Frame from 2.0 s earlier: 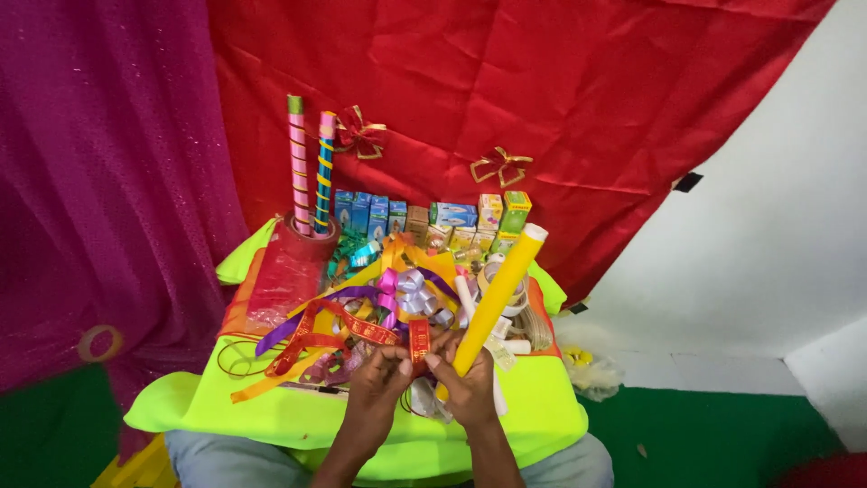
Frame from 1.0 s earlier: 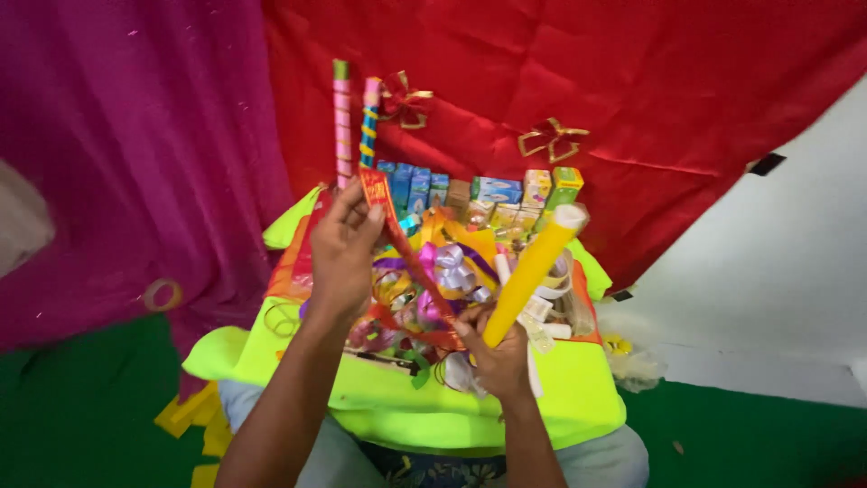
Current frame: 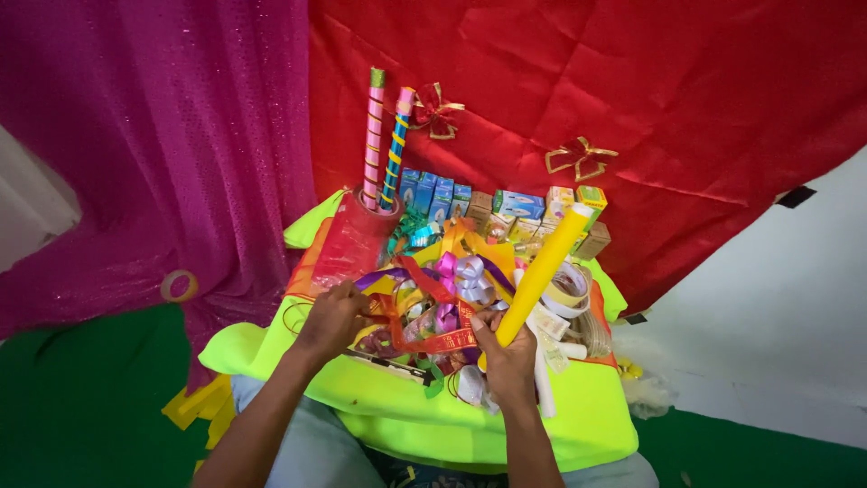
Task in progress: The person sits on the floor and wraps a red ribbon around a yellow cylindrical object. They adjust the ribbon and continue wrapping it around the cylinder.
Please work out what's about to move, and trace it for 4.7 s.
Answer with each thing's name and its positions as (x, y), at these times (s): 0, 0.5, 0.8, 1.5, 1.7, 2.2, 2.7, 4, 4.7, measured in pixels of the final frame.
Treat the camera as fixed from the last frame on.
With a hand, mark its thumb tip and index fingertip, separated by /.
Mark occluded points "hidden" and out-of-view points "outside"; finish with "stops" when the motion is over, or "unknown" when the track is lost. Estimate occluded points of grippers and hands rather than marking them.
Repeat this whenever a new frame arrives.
yellow cylindrical tube: (535, 285) (540, 273) (523, 283) (547, 321) (524, 317) (519, 327) (512, 324) (441, 389) (434, 401)
red ribbon with gold print: (420, 344) (420, 343) (437, 322) (454, 336) (469, 366) (450, 353) (448, 367) (465, 368) (473, 385)
left hand: (373, 322)/(370, 306) (335, 281)/(343, 274) (419, 292)/(424, 287) (467, 332)/(455, 319) (474, 356)/(492, 339) (444, 348)/(448, 359) (476, 394)/(474, 400) (465, 370)/(482, 370) (456, 376)/(462, 380)
right hand: (475, 320)/(490, 328) (485, 320)/(490, 323) (458, 328)/(470, 334) (477, 354)/(495, 357) (470, 361)/(487, 368) (519, 354)/(497, 344) (510, 357)/(492, 335) (487, 363)/(465, 363) (498, 367)/(493, 370)

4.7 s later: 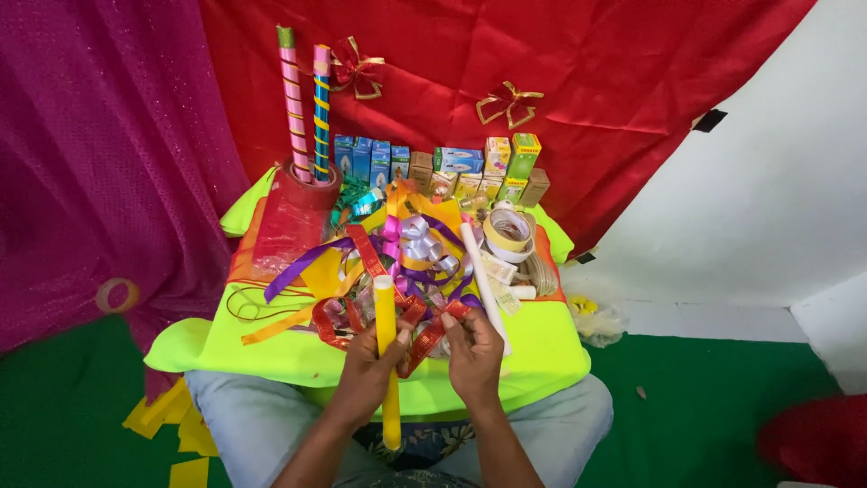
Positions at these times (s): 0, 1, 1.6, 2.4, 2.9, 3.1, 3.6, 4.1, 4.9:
yellow cylindrical tube: (387, 361) (423, 374) (415, 328) (427, 356) (447, 348) (457, 351) (457, 348) (446, 348) (446, 348)
red ribbon with gold print: (424, 339) (392, 326) (373, 304) (383, 289) (404, 310) (407, 324) (406, 321) (407, 311) (401, 309)
left hand: (406, 333)/(413, 336) (420, 336)/(437, 326) (408, 317)/(420, 338) (377, 296)/(366, 299) (404, 319)/(397, 322) (416, 334)/(406, 335) (398, 333)/(397, 326) (420, 341)/(430, 334) (378, 301)/(382, 306)
right hand: (446, 317)/(442, 322) (440, 319)/(433, 309) (412, 334)/(403, 314) (426, 335)/(409, 336) (434, 330)/(429, 329) (435, 330)/(441, 332) (429, 335)/(436, 334) (414, 341)/(423, 339) (424, 336)/(425, 340)

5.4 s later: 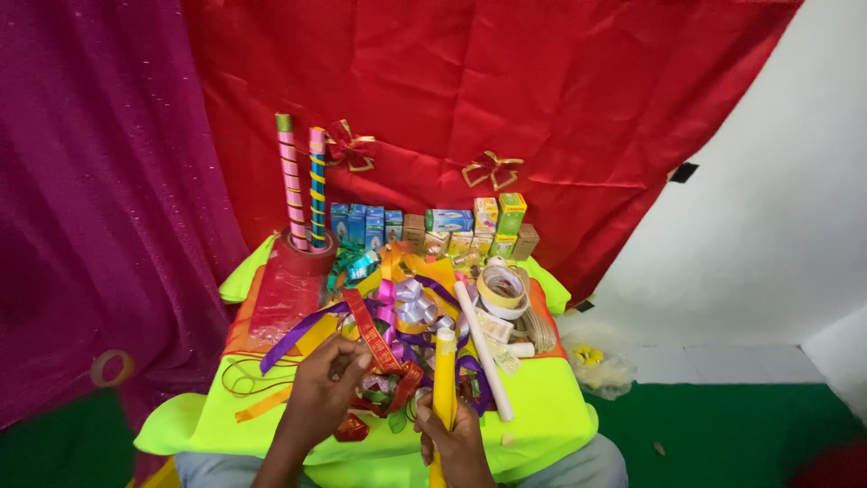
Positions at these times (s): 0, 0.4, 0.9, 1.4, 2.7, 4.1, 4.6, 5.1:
yellow cylindrical tube: (443, 413) (445, 397) (446, 404) (437, 418) (441, 427) (451, 363) (448, 367) (445, 367)
red ribbon with gold print: (400, 377) (386, 377) (405, 378) (407, 376) (400, 384) (413, 381) stops
left hand: (369, 357)/(369, 366) (324, 203)/(324, 206) (414, 319)/(419, 327) (428, 347)/(432, 352) (420, 351)/(426, 352) (443, 328)/(450, 327) (442, 326)/(450, 325) (441, 322)/(449, 318)
right hand: (419, 405)/(420, 406) (420, 404)/(420, 404) (423, 402)/(421, 406) (416, 410)/(411, 413) (422, 412)/(408, 416) (453, 330)/(466, 319) (461, 327)/(458, 325) (463, 325)/(458, 323)

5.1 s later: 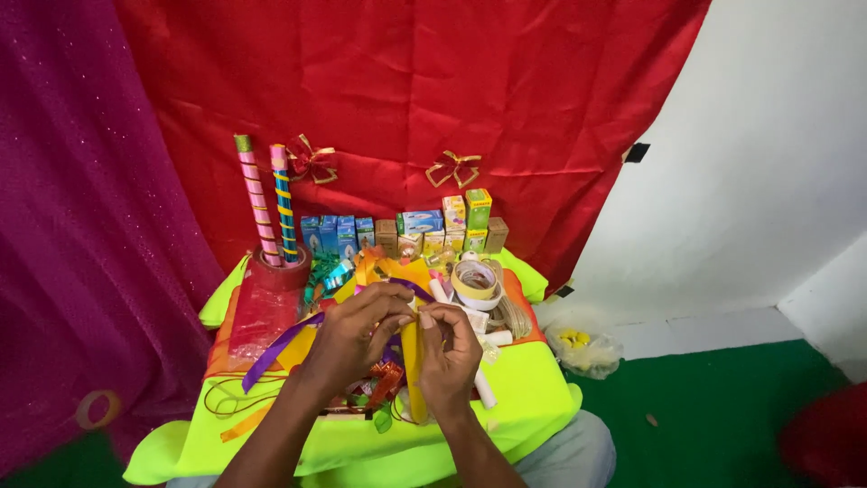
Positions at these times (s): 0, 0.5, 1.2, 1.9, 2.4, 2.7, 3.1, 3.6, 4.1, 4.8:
yellow cylindrical tube: (413, 359) (410, 361) (409, 362) (408, 365) (412, 365) (413, 362) (415, 362) (421, 342) (423, 357) (492, 327)
red ribbon with gold print: (385, 380) (384, 380) (383, 382) (382, 380) (382, 375) (384, 371) (382, 374) (367, 375) (377, 378) (367, 368)
left hand: (405, 317)/(412, 312) (407, 321)/(404, 298) (404, 323)/(400, 310) (393, 326)/(399, 316) (389, 342)/(416, 308) (395, 343)/(416, 304) (388, 342)/(406, 302) (365, 313)/(361, 269) (375, 334)/(397, 291) (363, 324)/(357, 310)
right hand: (427, 317)/(423, 316) (421, 320)/(422, 318) (422, 323)/(419, 321) (420, 332)/(417, 329) (411, 334)/(412, 329) (409, 345)/(404, 331) (406, 353)/(417, 325) (411, 335)/(416, 305) (399, 334)/(392, 326) (494, 318)/(491, 302)

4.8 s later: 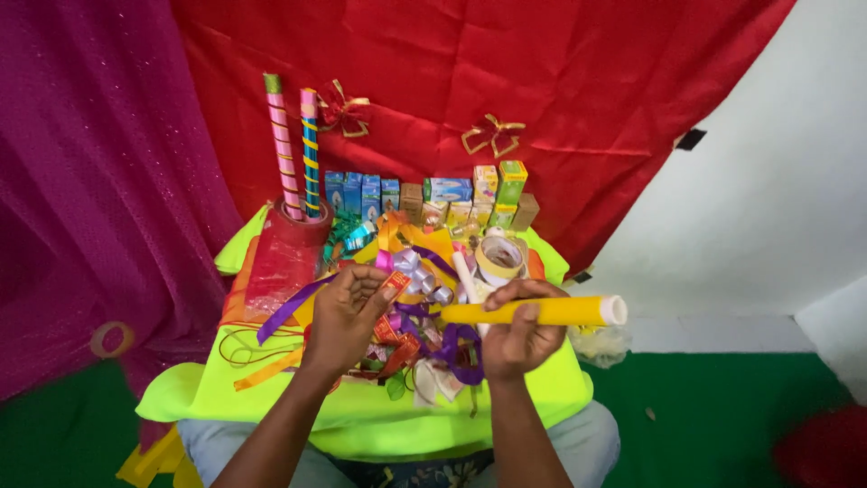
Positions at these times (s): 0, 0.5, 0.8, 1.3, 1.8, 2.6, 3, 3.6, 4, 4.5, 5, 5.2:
yellow cylindrical tube: (528, 312) (450, 328) (443, 334) (442, 337) (439, 342) (445, 362) (449, 363) (446, 375) (442, 358) (447, 373) (440, 348) (446, 341)
red ribbon with gold print: (390, 336) (400, 349) (399, 350) (402, 352) (401, 351) (402, 352) (402, 353) (397, 354) (396, 353) (396, 356) (391, 348) (394, 348)
left hand: (389, 291)/(384, 276) (398, 301)/(397, 284) (397, 307)/(398, 294) (397, 308)/(394, 299) (393, 306)/(394, 293) (410, 322)/(413, 312) (411, 330)/(412, 310) (404, 324)/(400, 317) (397, 324)/(396, 309) (393, 329)/(398, 323) (378, 316)/(377, 315) (387, 323)/(378, 291)
right hand: (532, 303)/(529, 285) (437, 317)/(428, 316) (428, 324)/(420, 309) (422, 328)/(418, 313) (419, 330)/(413, 310) (425, 313)/(424, 363) (434, 311)/(426, 360) (431, 326)/(415, 322) (413, 341)/(403, 324) (420, 346)/(414, 364) (412, 359)/(424, 324) (429, 345)/(435, 318)

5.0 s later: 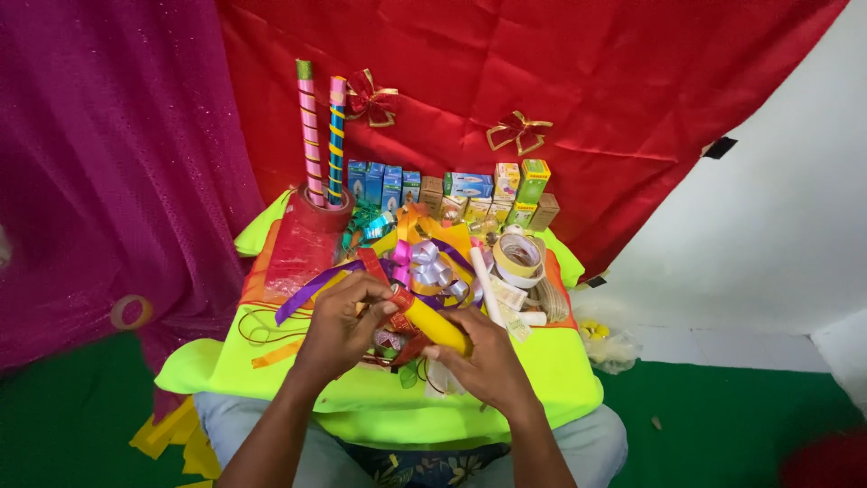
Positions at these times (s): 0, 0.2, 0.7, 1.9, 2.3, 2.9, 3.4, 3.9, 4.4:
yellow cylindrical tube: (454, 339) (460, 332) (461, 335) (452, 366) (448, 349) (452, 357) stops
left hand: (395, 303)/(394, 302) (403, 310)/(396, 279) (400, 310)/(400, 291) (400, 308)/(407, 275) (402, 303)/(411, 279) (412, 311)/(419, 308) (410, 314)/(412, 307) (416, 310)/(418, 307) (420, 312)/(420, 308)
right hand: (426, 348)/(439, 314) (444, 335)/(450, 308) (454, 335)/(451, 318) (439, 356)/(427, 360) (442, 339)/(425, 314) (453, 339)/(428, 328) (444, 340)/(428, 322) (449, 340)/(433, 321) (442, 342)/(433, 311)

